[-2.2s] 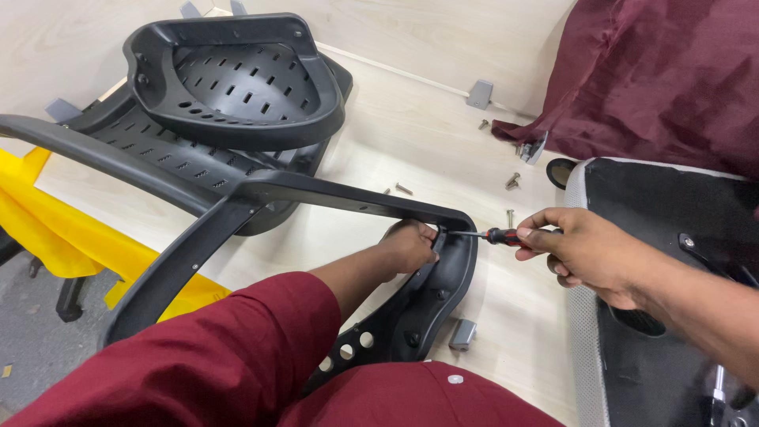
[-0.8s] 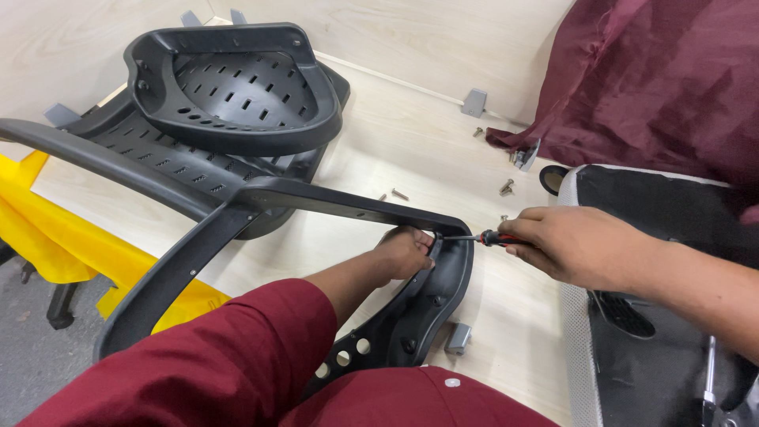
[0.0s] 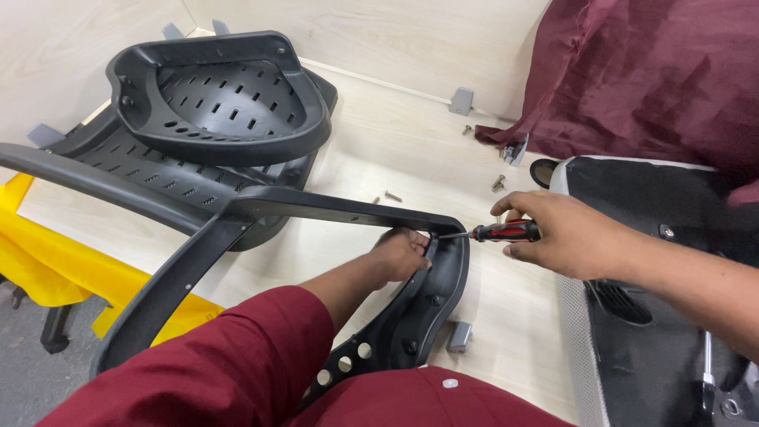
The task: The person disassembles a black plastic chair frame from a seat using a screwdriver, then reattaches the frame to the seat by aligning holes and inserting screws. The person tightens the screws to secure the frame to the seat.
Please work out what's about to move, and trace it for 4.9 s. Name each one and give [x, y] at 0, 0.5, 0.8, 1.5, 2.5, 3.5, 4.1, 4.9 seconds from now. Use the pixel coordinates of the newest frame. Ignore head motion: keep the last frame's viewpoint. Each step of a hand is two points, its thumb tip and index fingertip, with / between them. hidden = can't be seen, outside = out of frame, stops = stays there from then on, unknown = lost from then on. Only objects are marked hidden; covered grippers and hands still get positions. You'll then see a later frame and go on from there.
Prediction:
red and black screwdriver: [491, 232] [490, 234] [495, 233] [496, 223] [495, 210] [493, 216] [493, 222] [503, 218]
right hand: [492, 247]/[483, 208] [492, 250]/[490, 232] [501, 225]/[502, 239] [504, 238]/[499, 217] [504, 212]/[504, 212] [495, 224]/[502, 214] [500, 221]/[512, 230] [511, 235]/[511, 215]

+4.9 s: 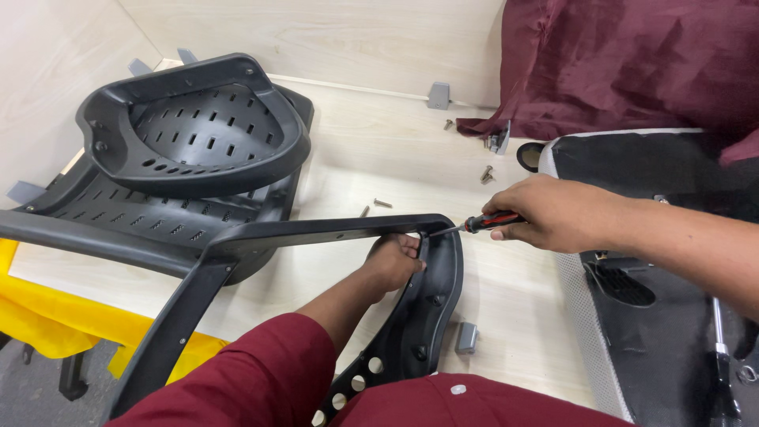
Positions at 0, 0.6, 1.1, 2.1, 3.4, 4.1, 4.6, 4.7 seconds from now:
red and black screwdriver: [478, 223] [480, 224] [481, 224] [479, 227] [472, 260] [451, 251] [448, 251] [443, 257]
black plastic armrest frame: [327, 230] [332, 224] [333, 224] [333, 225] [332, 251] [333, 254] [341, 214] [344, 208]
left hand: [424, 267]/[420, 252] [425, 266]/[420, 249] [428, 266]/[422, 255] [429, 271]/[422, 254] [399, 279]/[394, 280] [276, 270]/[290, 273] [292, 216]/[295, 226] [293, 210]/[294, 221]
right hand: [487, 241]/[486, 218] [487, 233]/[497, 220] [488, 234]/[490, 214] [488, 211]/[507, 234] [489, 268]/[499, 258] [437, 281]/[458, 290] [443, 281]/[455, 301] [439, 281]/[454, 302]

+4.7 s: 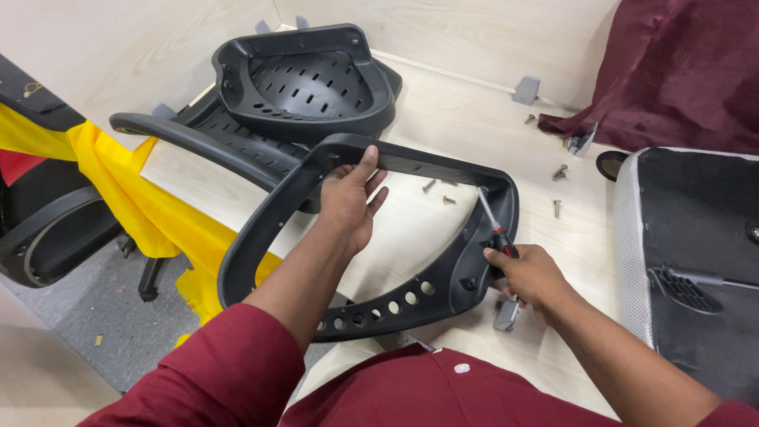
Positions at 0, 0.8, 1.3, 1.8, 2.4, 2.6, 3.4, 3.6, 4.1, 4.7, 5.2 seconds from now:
red and black screwdriver: [497, 231] [469, 226] [489, 230] [510, 231] [502, 226] [497, 218] [496, 217] [495, 223] [499, 240] [500, 240] [491, 245]
black plastic armrest frame: [415, 163] [399, 141] stops
left hand: [372, 151]/[369, 164] [428, 212]/[423, 199] [445, 229]/[438, 224] [446, 229]/[446, 218] [448, 230]/[444, 222] [449, 229]/[446, 222] [447, 230]/[442, 219] [446, 231]/[443, 222] [438, 249]/[422, 217] [439, 292]/[420, 226] [424, 300]/[425, 227]
right hand: [487, 253]/[498, 276] [455, 241]/[465, 267] [489, 252]/[492, 258] [516, 251]/[522, 235] [520, 247]/[507, 225] [509, 233]/[503, 218] [504, 231]/[500, 219] [500, 237]/[497, 228] [507, 260]/[500, 252] [491, 267]/[498, 260] [481, 267]/[489, 269]

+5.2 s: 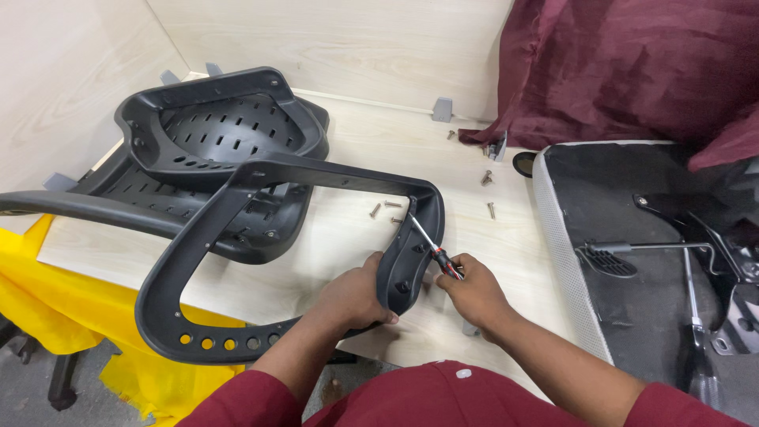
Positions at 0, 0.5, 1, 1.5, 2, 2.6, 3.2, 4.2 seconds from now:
red and black screwdriver: [440, 256] [453, 251] [445, 250] [450, 245] [448, 240] [398, 194] [309, 165] [456, 265]
black plastic armrest frame: [338, 176] [339, 175] [348, 177] [348, 177] [341, 177] [234, 98] [126, 73] [351, 165]
black plastic armrest frame: [208, 174] [208, 174] [208, 174] [208, 174] [208, 174] [208, 174] [208, 174] [166, 178]
left hand: [392, 324]/[377, 253] [390, 321]/[373, 250] [358, 359]/[346, 283] [336, 339]/[333, 317] [336, 346]/[332, 319] [232, 293]/[239, 258] [123, 196]/[115, 153] [217, 153]/[242, 180]
right hand: [437, 278]/[444, 279] [438, 279]/[443, 277] [432, 259]/[434, 275] [428, 252]/[435, 267] [423, 248]/[430, 253] [362, 186]/[361, 194] [273, 154]/[282, 161] [429, 239]/[433, 246]

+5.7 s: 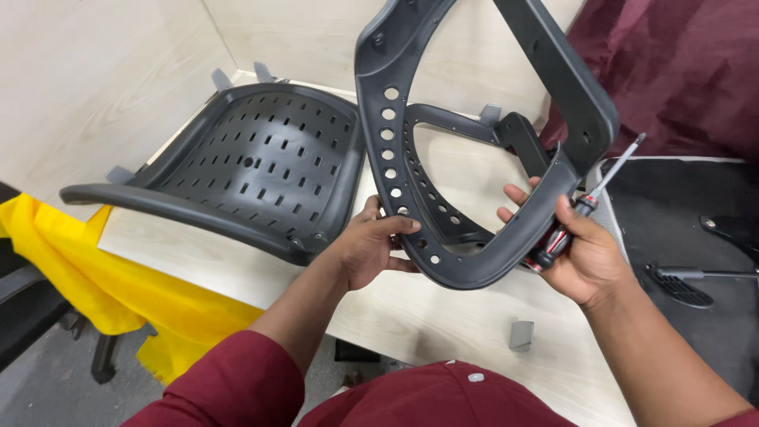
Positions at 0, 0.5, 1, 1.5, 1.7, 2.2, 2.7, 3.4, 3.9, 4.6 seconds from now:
red and black screwdriver: [585, 206] [536, 197] [482, 155] [464, 170] [477, 182] [477, 216] [391, 235] [329, 273] [367, 224] [295, 223]
black plastic armrest frame: [397, 166] [296, 174] [234, 170] [246, 158] [266, 155] [307, 158] [285, 91] [209, 185] [164, 197] [251, 179]
black perforated chair back shell: [249, 166] [249, 166] [249, 166] [194, 163] [186, 167] [163, 172] outside stops
left hand: [414, 226]/[397, 200] [299, 260]/[300, 229] [225, 237]/[232, 230] [171, 195]/[184, 216] [170, 182]/[204, 201] [199, 202]/[213, 211] [210, 154]/[186, 133] [60, 117]/[173, 109] [54, 217]/[147, 155] [245, 278]/[268, 208]
right hand: [561, 193]/[534, 181] [530, 208]/[473, 179] [474, 161]/[427, 171] [414, 184]/[410, 162] [424, 197]/[426, 175] [418, 234]/[435, 205] [345, 242]/[386, 220] [305, 285]/[324, 240] [336, 224]/[343, 216] [259, 205]/[274, 196]

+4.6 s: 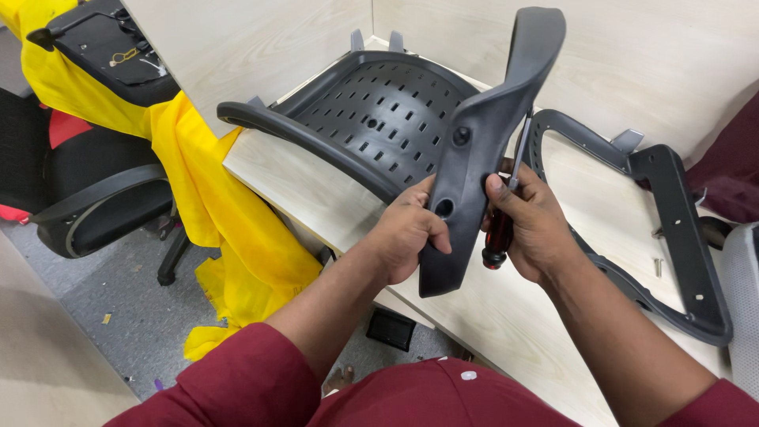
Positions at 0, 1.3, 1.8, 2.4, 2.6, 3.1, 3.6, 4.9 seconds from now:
red and black screwdriver: [508, 202] [563, 246] [595, 254] [553, 215] [544, 194] [520, 163] [505, 181] [491, 195]
black plastic armrest frame: [480, 148] [567, 197] [595, 210] [561, 161] [551, 137] [556, 78] [540, 96] [504, 138]
black perforated chair back shell: [368, 123] [391, 124] [385, 125] [385, 108] [386, 95] [390, 100] [358, 100] [327, 96]
left hand: [445, 241]/[474, 181] [373, 167]/[365, 175] [360, 174]/[348, 185] [340, 194]/[351, 189] [337, 193]/[348, 186] [346, 210]/[351, 208] [331, 202]/[336, 201] [348, 194]/[352, 187]
right hand: [491, 175]/[480, 171] [537, 239]/[534, 226] [580, 251]/[559, 234] [536, 198]/[530, 191] [524, 173]/[520, 165] [498, 149]/[487, 150] [492, 150]/[494, 162] [488, 161]/[479, 168]

